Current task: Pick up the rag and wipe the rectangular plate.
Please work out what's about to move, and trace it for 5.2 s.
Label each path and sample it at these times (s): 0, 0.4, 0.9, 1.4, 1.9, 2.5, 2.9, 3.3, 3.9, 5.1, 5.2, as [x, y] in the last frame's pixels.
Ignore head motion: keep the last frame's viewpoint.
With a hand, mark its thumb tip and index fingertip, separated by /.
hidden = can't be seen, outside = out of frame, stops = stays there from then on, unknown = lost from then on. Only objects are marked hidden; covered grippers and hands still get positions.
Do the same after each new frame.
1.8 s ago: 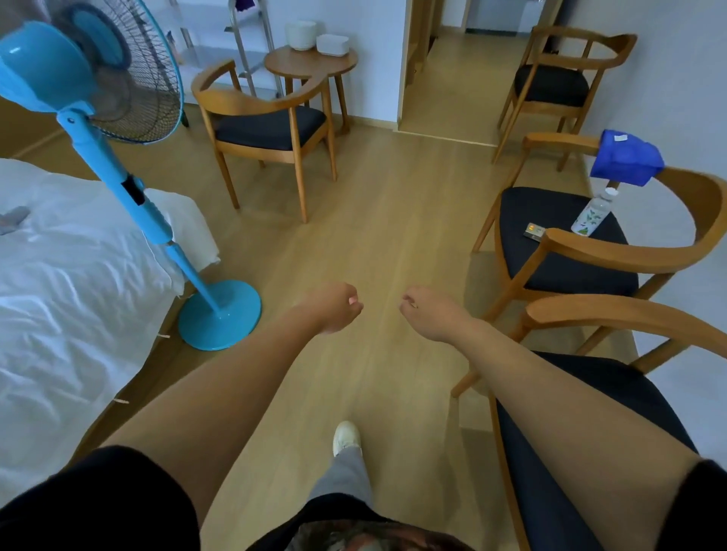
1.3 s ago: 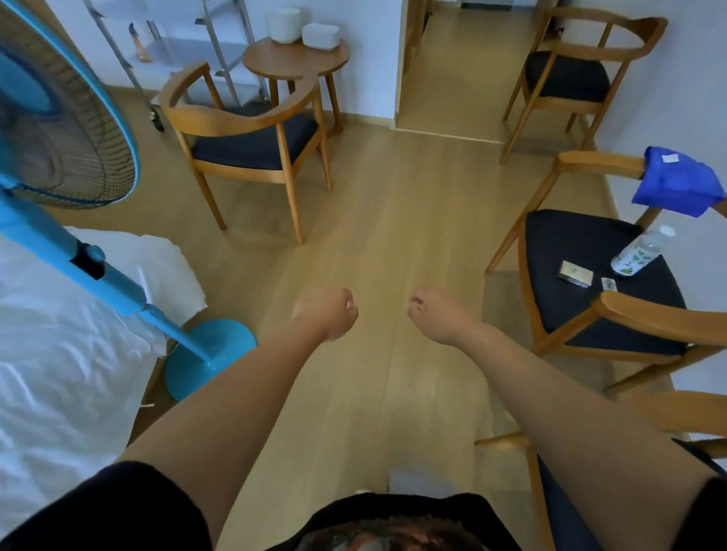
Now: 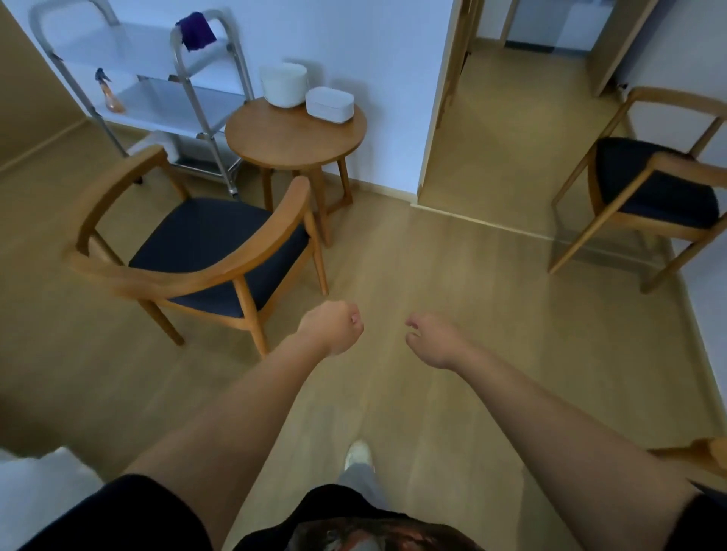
purple rag: [195, 31] [195, 31] [195, 31] [195, 31] [195, 31] [195, 31] [195, 31] [195, 31] [195, 33] [251, 62] [260, 67]
left hand: [357, 315]/[354, 325] [345, 222]/[342, 234] [352, 145]/[350, 155] [336, 122]/[335, 131] [312, 99]/[312, 109] [297, 83]/[297, 92] [277, 77]/[278, 83] [218, 57]/[220, 66] [194, 37]/[188, 45] [242, 38]/[240, 38] [253, 48]/[249, 46]
right hand: [408, 330]/[408, 319] [387, 231]/[388, 228] [385, 149]/[384, 154] [362, 119]/[367, 123] [332, 95]/[336, 100] [312, 83]/[310, 88] [291, 74]/[291, 81] [235, 63]/[237, 71] [208, 49]/[210, 55] [256, 53]/[261, 70] [268, 61]/[270, 69]

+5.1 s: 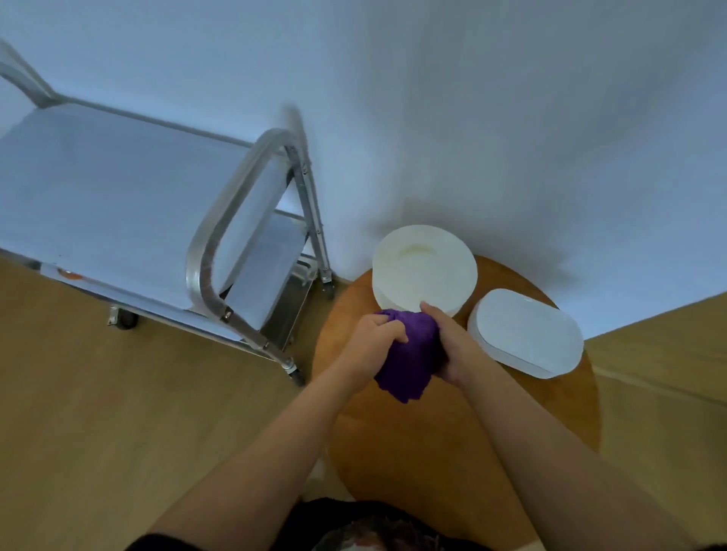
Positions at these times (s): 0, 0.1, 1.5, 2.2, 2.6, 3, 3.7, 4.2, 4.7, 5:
purple rag: [410, 353] [437, 373] [513, 446] [530, 405] [548, 437] [581, 513] outside outside [452, 539] [440, 506]
white rectangular plate: [529, 329] [529, 329] [529, 329] [529, 330] [520, 355] [514, 450] [468, 533] [478, 544] outside outside
left hand: [408, 339]/[405, 343] [435, 359]/[431, 367] [503, 392]/[502, 408] [482, 318]/[476, 331] [474, 348]/[480, 345] [453, 442]/[464, 441] [416, 520]/[432, 506] [417, 506]/[450, 513] [429, 524]/[461, 528] [418, 525]/[447, 509]
right hand: [410, 306]/[409, 322] [441, 327]/[439, 335] [533, 452]/[543, 443] [543, 401]/[552, 393] [571, 432]/[578, 426] [617, 528]/[598, 495] outside outside outside/[430, 539] [421, 547]/[422, 499]

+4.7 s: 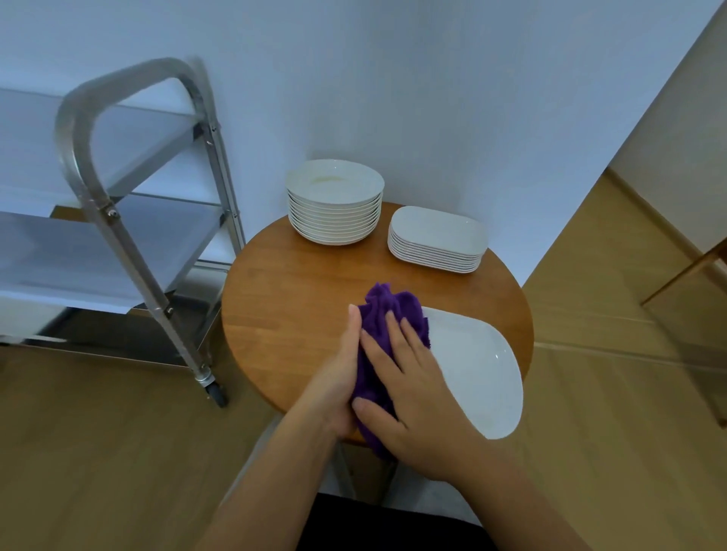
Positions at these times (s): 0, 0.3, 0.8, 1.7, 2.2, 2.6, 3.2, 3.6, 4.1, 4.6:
purple rag: [389, 335] [372, 321] [445, 344] [446, 352] [422, 297] [362, 349] [425, 324] [371, 366] [407, 420] [371, 305]
white rectangular plate: [441, 369] [431, 360] [381, 347] [405, 338] [398, 332] [382, 313] [387, 361] [380, 332] [363, 319] [368, 400]
left hand: [356, 306]/[398, 335] [344, 309]/[380, 318] [301, 304]/[330, 308] [341, 322]/[361, 319] [356, 302]/[378, 308] [329, 293]/[357, 305] [348, 317]/[369, 331] [346, 308]/[359, 316] [347, 316]/[351, 303] [368, 380]/[390, 340]
right hand: [354, 393]/[359, 319] [354, 353]/[346, 293] [404, 325]/[424, 290] [448, 315]/[480, 307] [379, 306]/[404, 247] [342, 385]/[321, 334] [417, 344]/[407, 299] [349, 430]/[350, 364] [385, 378]/[393, 333] [356, 347]/[346, 251]

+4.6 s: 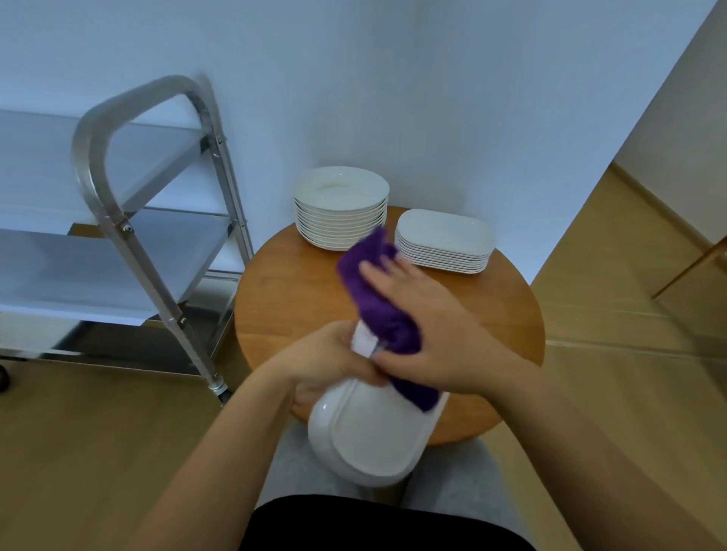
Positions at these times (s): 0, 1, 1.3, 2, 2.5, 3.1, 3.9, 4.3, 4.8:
purple rag: [384, 309] [428, 315] [423, 342] [473, 308] [428, 318] [406, 329] [441, 378] [393, 291] [393, 356]
white rectangular plate: [384, 403] [389, 343] [365, 297] [406, 341] [399, 303] [384, 304] [387, 312] [377, 312] [326, 323]
left hand: [383, 383]/[402, 343] [378, 331]/[381, 286] [366, 296]/[349, 264] [335, 281]/[374, 294] [352, 273]/[371, 271] [326, 277]/[349, 270] [342, 320]/[354, 316] [332, 312]/[354, 315] [290, 310]/[305, 315]
right hand: [371, 351]/[358, 257] [407, 294]/[431, 255] [405, 324]/[432, 283] [450, 298]/[467, 248] [395, 311]/[432, 257] [389, 350]/[394, 300] [422, 336]/[429, 313] [375, 317]/[372, 272] [391, 338]/[387, 328]

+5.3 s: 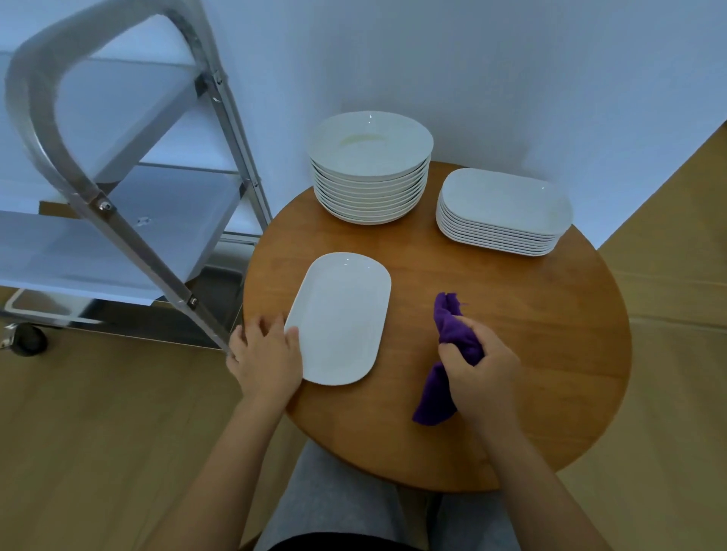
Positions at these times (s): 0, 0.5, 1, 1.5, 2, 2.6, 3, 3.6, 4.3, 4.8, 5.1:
purple rag: [449, 358] [468, 323] [515, 281] [526, 309] [553, 434] [611, 382] [489, 342] [443, 395] [520, 389] [391, 379] [426, 445]
white rectangular plate: [338, 318] [326, 309] stops
white rectangular plate: [505, 202] [505, 202] [506, 202] [492, 207] [496, 349] [465, 416] [455, 407] [466, 351] [438, 389] [478, 452] [484, 524]
left hand: [288, 324]/[280, 315] [421, 266]/[412, 253] [451, 205]/[436, 216] [439, 227]/[442, 223] [422, 357]/[420, 355] [344, 354]/[372, 359] [358, 344]/[383, 347] [342, 332]/[385, 340] [324, 319]/[354, 315] [350, 337]/[400, 331] [396, 389]/[428, 392]
right hand: [442, 344]/[443, 319] [461, 308]/[463, 285] [508, 266]/[511, 250] [536, 273]/[536, 269] [553, 376]/[527, 364] [577, 382]/[625, 314] [427, 344]/[447, 293] [401, 444]/[359, 400] [522, 435]/[489, 406] [357, 449]/[352, 307] [391, 455]/[377, 365]

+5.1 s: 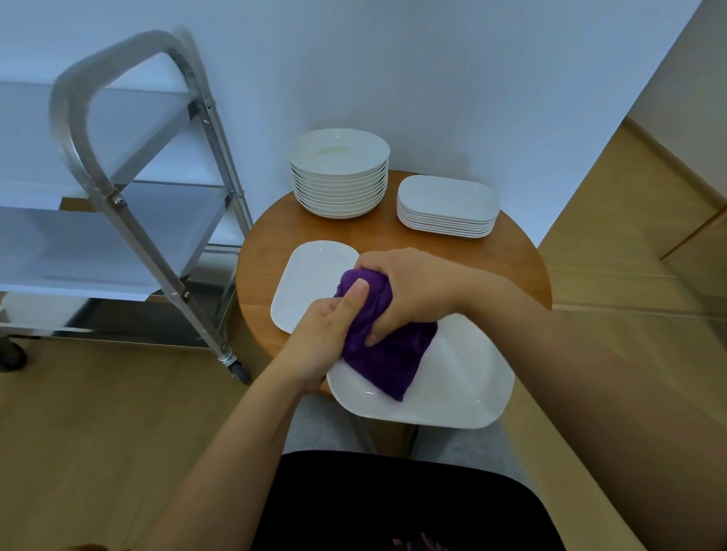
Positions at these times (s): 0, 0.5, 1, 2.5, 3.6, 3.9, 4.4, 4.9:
purple rag: [384, 335] [444, 284] [450, 284] [425, 304] [492, 270] [482, 265] [435, 269] [348, 284]
white rectangular plate: [420, 366] [399, 312] [395, 286] [381, 251] [396, 278] [377, 261] [401, 287] [392, 264]
left hand: [358, 280]/[384, 300] [316, 248]/[336, 263] [303, 237]/[323, 250] [352, 242]/[351, 246] [362, 270]/[359, 275] [326, 237]/[364, 250] [383, 252]/[394, 278] [309, 257]/[340, 263]
right hand: [359, 339]/[348, 287] [422, 287]/[416, 252] [449, 267]/[473, 258] [413, 295]/[434, 290] [501, 275]/[478, 267] [490, 274]/[513, 222] [408, 244]/[436, 212] [322, 318]/[332, 260]

